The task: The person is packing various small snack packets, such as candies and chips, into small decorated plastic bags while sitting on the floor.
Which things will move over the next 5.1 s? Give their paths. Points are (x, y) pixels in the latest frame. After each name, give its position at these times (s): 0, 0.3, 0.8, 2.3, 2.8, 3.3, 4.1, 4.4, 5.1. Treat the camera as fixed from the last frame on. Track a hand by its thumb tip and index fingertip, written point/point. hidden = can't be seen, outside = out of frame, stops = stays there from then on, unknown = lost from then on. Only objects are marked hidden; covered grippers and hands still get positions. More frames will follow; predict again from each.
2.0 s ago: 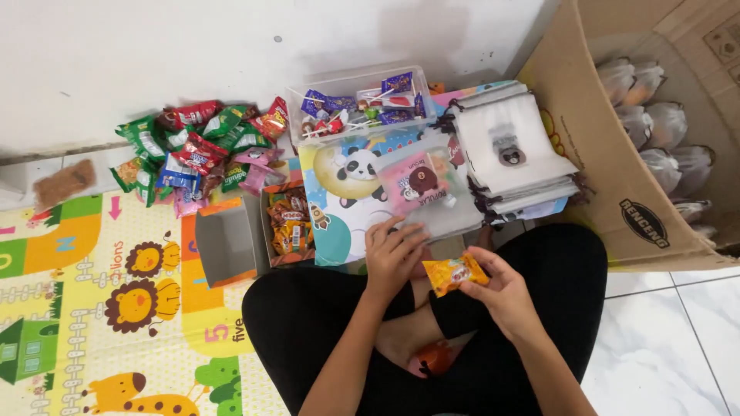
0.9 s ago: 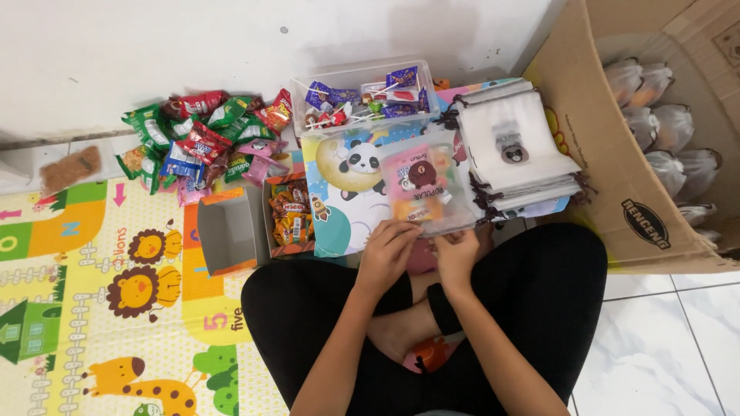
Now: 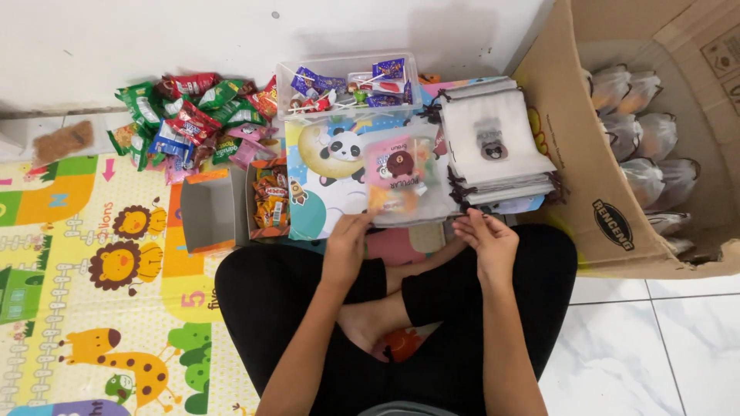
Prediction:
translucent bear drawstring bag with snacks: (405, 176) (403, 175) (376, 190) (365, 178) (375, 186) (347, 195) stops
left hand: (366, 223)/(375, 215) (335, 217)/(345, 215) (252, 218)/(245, 192) (332, 217)/(332, 210) (333, 224)/(335, 213) (299, 214)/(293, 206) (294, 211)/(284, 203) (285, 207)/(284, 197) (298, 209)/(294, 204)
right hand: (474, 212)/(469, 212) (490, 209)/(483, 210) (439, 223)/(438, 205) (395, 223)/(405, 201) (406, 234)/(402, 236) (381, 234)/(370, 244) (366, 246)/(361, 255) (373, 237)/(363, 254) (367, 242)/(363, 245)

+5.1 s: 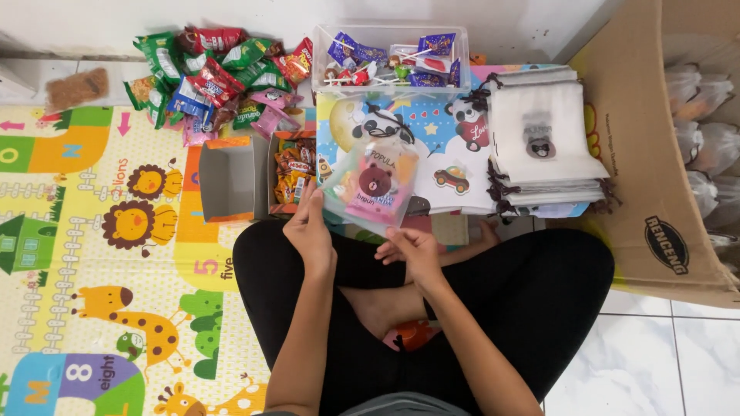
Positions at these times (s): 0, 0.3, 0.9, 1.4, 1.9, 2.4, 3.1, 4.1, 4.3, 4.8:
translucent bear drawstring bag with snacks: (373, 183) (383, 188) (380, 188) (432, 244) (515, 271) outside (619, 83) (665, 59) (664, 71) (664, 71)
left hand: (323, 192)/(319, 186) (331, 187)/(334, 181) (328, 201)/(350, 222) (383, 208)/(390, 199) (480, 209)/(485, 206) (443, 147)/(443, 147) (442, 149)/(445, 142) (434, 158)/(441, 152) (432, 161)/(438, 156) (429, 161)/(439, 157)
right hand: (389, 232)/(384, 234) (390, 237)/(385, 239) (397, 236)/(391, 238) (513, 248)/(498, 223) (575, 289)/(577, 289) outside (681, 59)/(669, 81) (704, 63)/(699, 71) (586, 157)/(581, 148) (593, 181)/(575, 171)

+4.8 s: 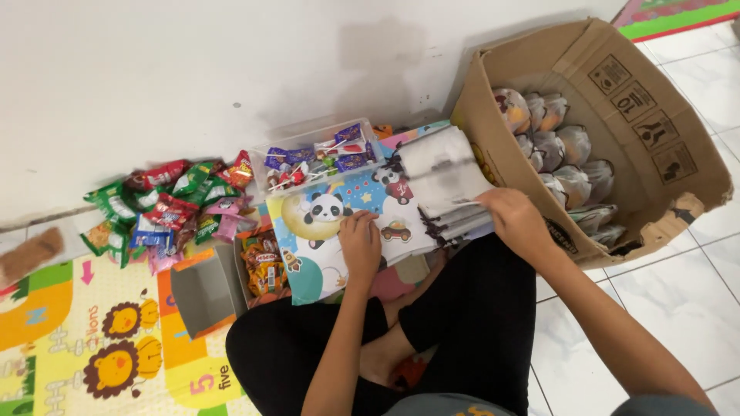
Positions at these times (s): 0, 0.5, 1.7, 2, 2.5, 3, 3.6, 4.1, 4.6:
empty translucent bear drawstring bag: (445, 176) (420, 238) (386, 229) (379, 230) stops
green Garuda Rosta packet: (194, 179) (194, 179) (194, 179) (194, 179) (194, 179) (194, 179) (192, 183) (211, 202) (278, 259)
left hand: (371, 223)/(377, 218) (382, 268)/(373, 245) (363, 261)/(357, 243) (363, 260)/(357, 241) (362, 257)/(355, 239) (212, 215)/(190, 198) (188, 203)/(183, 201) (198, 215)/(206, 219) (279, 260)/(277, 272)
right hand: (490, 204)/(476, 202) (385, 195)/(384, 194) (344, 229)/(345, 200) (343, 226)/(341, 204) (358, 217)/(357, 194) (351, 211)/(353, 190) (354, 209)/(357, 187) (359, 211)/(363, 189) (363, 242)/(360, 227)

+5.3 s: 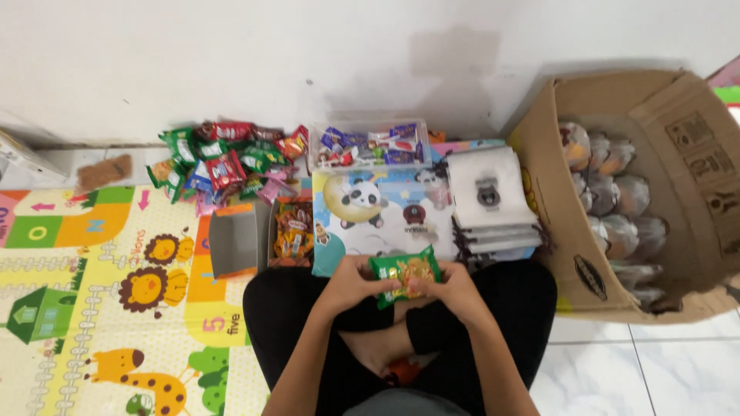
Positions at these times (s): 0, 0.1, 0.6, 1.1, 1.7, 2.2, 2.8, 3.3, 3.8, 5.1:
green Garuda Rosta packet: (406, 276) (411, 275) (400, 252) (354, 256) (337, 244) (335, 237) (337, 231) (334, 241) stops
pink Hello Panda packet: (275, 185) (275, 185) (275, 185) (275, 185) (275, 185) (275, 185) (282, 174) (281, 181) (331, 239) (346, 266)
left hand: (396, 287)/(387, 278) (397, 284)/(389, 274) (385, 278)/(382, 258) (327, 251)/(330, 248) (327, 235)/(324, 232) (275, 199)/(278, 197) (281, 171)/(285, 160) (269, 183)/(271, 181) (309, 228)/(312, 244) (308, 245)/(313, 259)
right hand: (402, 287)/(411, 278) (409, 286)/(419, 275) (414, 267)/(419, 256) (367, 277)/(376, 286) (323, 269)/(323, 237) (316, 275)/(325, 230) (318, 273)/(329, 228) (339, 246)/(337, 226) (332, 273)/(335, 266) (368, 257)/(361, 258)

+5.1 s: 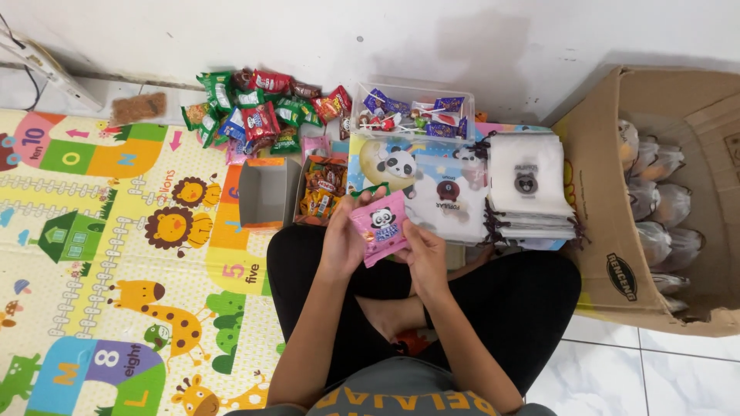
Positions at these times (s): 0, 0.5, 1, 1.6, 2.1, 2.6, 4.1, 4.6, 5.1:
pink Hello Panda packet: (383, 228) (384, 233) (405, 184) (372, 164) stops
orange snack packet: hidden hidden hidden hidden hidden (317, 194) (428, 218) (423, 201) (406, 164)
left hand: (348, 202)/(351, 216) (376, 225)/(376, 227) (329, 212)/(332, 194) (299, 211)/(302, 201) (321, 197)/(318, 185) (319, 195)/(309, 191) (416, 220)/(403, 206) (405, 210)/(396, 193) (311, 205)/(311, 199)
right hand: (405, 222)/(397, 222) (395, 226)/(396, 218) (409, 193)/(422, 180) (379, 158)/(386, 141) (355, 195)/(359, 176) (407, 216)/(405, 200) (443, 220)/(438, 211) (426, 206)/(436, 190) (405, 173)/(425, 146)

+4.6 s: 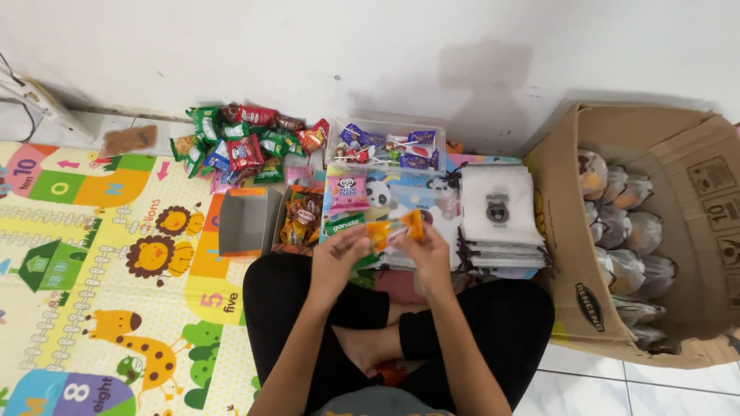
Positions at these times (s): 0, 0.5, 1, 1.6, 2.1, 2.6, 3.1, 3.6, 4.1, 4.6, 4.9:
orange snack packet: (394, 231) (383, 194) (378, 193) stops
red lollipop: hidden (383, 161) (383, 161) (383, 161) (383, 161) (369, 160) (407, 165) (371, 220) stops
left hand: (373, 241)/(364, 224) (286, 234)/(286, 228) (286, 239)/(290, 234) (292, 240)/(297, 238) (295, 241)/(300, 240) (294, 240)/(300, 240) (297, 241)/(301, 241) (296, 243)/(300, 243) (305, 240)/(308, 233) (351, 244)/(317, 224) (335, 250)/(322, 245)
right hand: (395, 237)/(406, 220) (380, 202)/(399, 177) (387, 187)/(384, 181) (396, 141)/(402, 142) (388, 146)/(391, 146) (356, 162)/(355, 151) (398, 159)/(394, 158) (379, 224)/(364, 220) (418, 254)/(417, 237) (381, 247)/(375, 240) (384, 250)/(375, 240)

